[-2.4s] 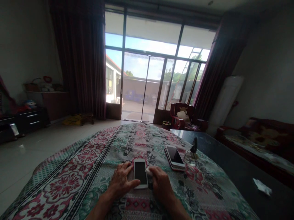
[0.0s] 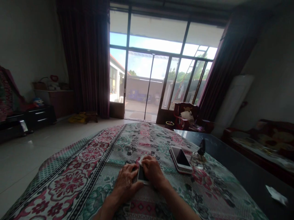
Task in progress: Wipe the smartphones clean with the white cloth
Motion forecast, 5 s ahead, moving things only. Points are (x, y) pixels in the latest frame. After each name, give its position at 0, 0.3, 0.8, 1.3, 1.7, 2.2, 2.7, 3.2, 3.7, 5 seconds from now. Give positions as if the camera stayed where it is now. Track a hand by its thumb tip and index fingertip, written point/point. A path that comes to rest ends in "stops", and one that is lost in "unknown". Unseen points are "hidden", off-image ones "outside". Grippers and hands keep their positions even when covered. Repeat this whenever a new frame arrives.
white smartphone: (143, 172) (144, 172) (145, 170) (146, 170) (145, 169) (145, 169) (146, 169) (145, 170) (144, 172) (144, 165)
small white cloth: (141, 161) (138, 155) (149, 156) (151, 163) (150, 173) (148, 155) (149, 165) (147, 164) (146, 164) (151, 161)
left hand: (142, 183)/(143, 171) (142, 183)/(143, 171) (142, 182)/(142, 168) (142, 182)/(142, 169) (141, 182)/(142, 168) (141, 183)/(143, 170) (143, 183)/(144, 170) (142, 184)/(148, 179) (139, 179)/(142, 155) (142, 172)/(139, 159)
right hand: (144, 163)/(140, 165) (141, 156)/(138, 159) (151, 156)/(147, 157) (153, 167)/(149, 169) (153, 177)/(149, 180) (151, 157)/(148, 160) (153, 169)/(148, 169) (151, 165)/(146, 166) (150, 165)/(146, 167) (155, 164)/(150, 164)

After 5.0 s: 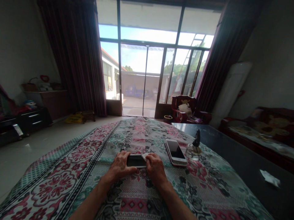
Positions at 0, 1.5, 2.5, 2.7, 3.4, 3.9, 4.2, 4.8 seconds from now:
white smartphone: (137, 161) (136, 161) (136, 161) (136, 162) (135, 160) (129, 162) (136, 159) (134, 161)
small white cloth: (145, 156) (140, 162) (138, 164) (136, 163) (130, 164) (126, 158) (128, 164) (137, 157)
left hand: (135, 168)/(132, 155) (132, 169)/(132, 157) (124, 171)/(127, 155) stops
right hand: (148, 159)/(144, 159) (141, 166)/(137, 169) (141, 168)/(136, 168) (139, 167)/(133, 166) (133, 168)/(127, 168) (129, 158)/(125, 159) (130, 170)/(124, 169) (141, 161)/(135, 159)

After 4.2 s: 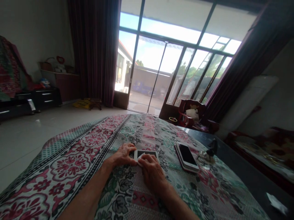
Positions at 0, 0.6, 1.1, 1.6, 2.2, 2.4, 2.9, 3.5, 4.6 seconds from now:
white smartphone: (147, 155) (145, 157) (150, 154) (143, 157) (144, 156) (148, 155) (144, 156) (138, 154) (145, 155)
small white cloth: (140, 158) (149, 154) (137, 153) (144, 153) (151, 153) (138, 152) (154, 152) (151, 151) (153, 150)
left hand: (135, 165)/(137, 151) (135, 163)/(138, 150) (135, 163)/(137, 152) (135, 163)/(137, 151) (134, 163)/(137, 149) (134, 161)/(136, 150) (133, 161)/(136, 149) (127, 158)/(129, 144) (139, 160)/(140, 143)
right hand: (142, 165)/(136, 163) (152, 158)/(147, 155) (140, 162)/(134, 161) (147, 158)/(142, 154) (154, 158)/(148, 155) (139, 165)/(135, 161) (156, 154)/(152, 156) (153, 155)/(149, 157) (155, 152)/(152, 152)

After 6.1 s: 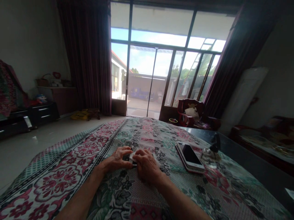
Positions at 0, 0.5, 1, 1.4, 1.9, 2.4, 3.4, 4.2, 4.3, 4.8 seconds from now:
white smartphone: (140, 159) (139, 160) (137, 160) (140, 160) (138, 160) (147, 157) (144, 159) stops
small white cloth: (133, 156) (139, 156) (133, 153) (141, 155) (138, 158) (129, 158) (154, 156) (145, 155) (150, 155) (155, 159)
right hand: (137, 162)/(131, 163) (143, 157)/(137, 159) (138, 160)/(130, 159) (144, 157)/(138, 159) (142, 157)/(137, 160) (133, 165)/(126, 165) (159, 158)/(152, 159) (150, 158)/(143, 157) (155, 157)/(148, 156) (158, 161)/(153, 163)

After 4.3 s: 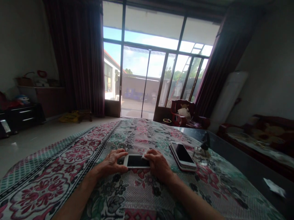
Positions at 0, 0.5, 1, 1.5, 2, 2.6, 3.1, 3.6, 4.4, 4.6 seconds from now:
white smartphone: (138, 161) (138, 162) (137, 162) (134, 161) (135, 161) (129, 161) (125, 160) (128, 162) (129, 161) (136, 161)
small white cloth: (144, 156) (149, 160) (146, 156) (137, 163) (143, 156) (131, 158) (127, 154) (129, 155) (129, 155) (140, 155)
right hand: (149, 159)/(142, 158) (152, 162)/(147, 165) (150, 158)/(144, 159) (140, 173)/(137, 171) (147, 163)/(141, 160) (132, 168)/(129, 164) (128, 167)/(125, 165) (131, 163)/(127, 161) (130, 165)/(126, 158) (142, 161)/(138, 156)

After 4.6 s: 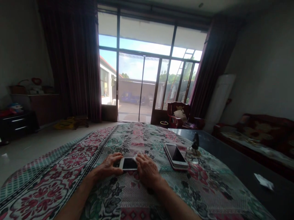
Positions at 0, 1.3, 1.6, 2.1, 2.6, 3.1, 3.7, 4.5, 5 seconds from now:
white smartphone: (132, 164) (130, 171) (130, 172) (130, 173) (128, 170) (129, 170) (131, 171) (140, 177) (138, 170)
small white cloth: (136, 158) (137, 181) (135, 167) (129, 157) (127, 167) (126, 155) (137, 160) (146, 157) (141, 163)
left hand: (121, 172)/(124, 159) (123, 173)/(124, 165) (127, 185)/(125, 165) (128, 187)/(126, 165) (128, 185)/(124, 167) (126, 184)/(124, 168) (125, 182)/(127, 169) (133, 183)/(140, 165) (136, 178)/(137, 161)
right hand: (137, 163)/(134, 159) (142, 186)/(135, 184) (138, 172)/(132, 170) (132, 162)/(127, 159) (130, 175)/(124, 171) (130, 156)/(125, 156) (141, 164)/(136, 162) (152, 161)/(145, 158) (146, 168)/(141, 168)

